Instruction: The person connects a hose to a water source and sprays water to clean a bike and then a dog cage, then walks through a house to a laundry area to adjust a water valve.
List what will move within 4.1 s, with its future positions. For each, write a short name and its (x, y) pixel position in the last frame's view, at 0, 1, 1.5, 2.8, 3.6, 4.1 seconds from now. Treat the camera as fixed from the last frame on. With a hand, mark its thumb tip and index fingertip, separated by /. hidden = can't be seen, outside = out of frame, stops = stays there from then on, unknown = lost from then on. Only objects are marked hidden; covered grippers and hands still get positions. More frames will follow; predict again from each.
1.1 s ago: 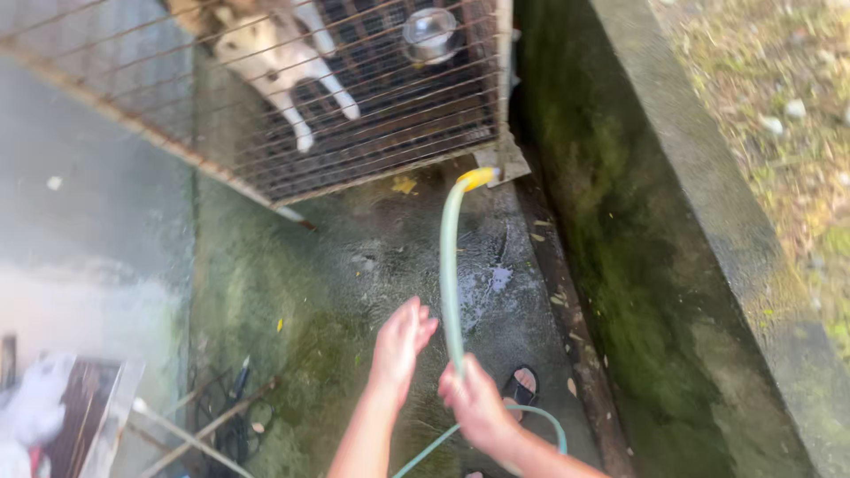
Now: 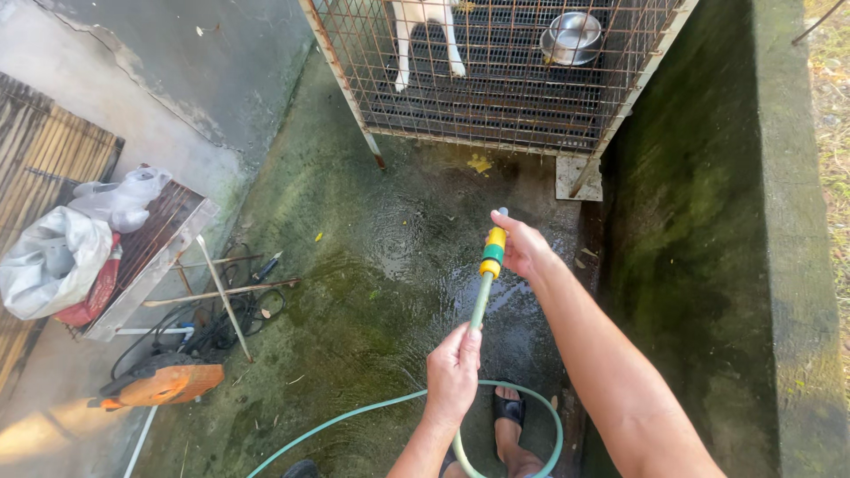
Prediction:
green garden hose with yellow nozzle: (482, 299) (475, 308) (484, 310) hidden (540, 300) (541, 283)
left hand: (475, 331)/(483, 325) (476, 326)/(464, 302) (485, 321)/(473, 301) (494, 256)/(489, 258) (548, 289)/(545, 276) (538, 269)/(528, 251)
right hand: (496, 212)/(493, 225) (504, 232)/(475, 240) (502, 212)/(504, 233) (467, 236)/(474, 242) (531, 212)/(535, 225) (549, 206)/(546, 220)

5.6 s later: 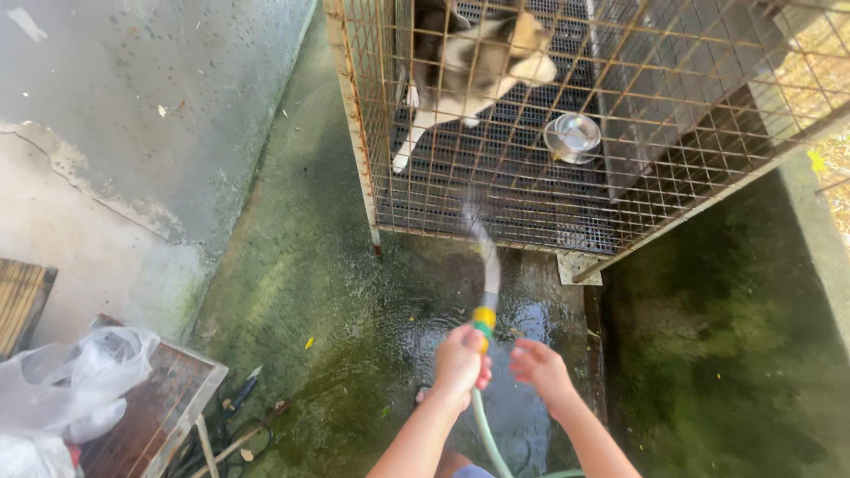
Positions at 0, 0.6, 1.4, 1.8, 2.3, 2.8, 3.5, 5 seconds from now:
green garden hose with yellow nozzle: (482, 332) (456, 273) (285, 155) (298, 94) (290, 43) (317, 17) outside hidden
left hand: (475, 330)/(474, 324) (445, 254)/(449, 253) (281, 152)/(284, 162) (292, 96)/(290, 105) (287, 46)/(289, 57) (341, 68)/(345, 75) outside unknown
right hand: (519, 351)/(520, 338) (488, 218)/(487, 214) (356, 161)/(354, 167) (382, 132)/(384, 135) outside outside outside outside

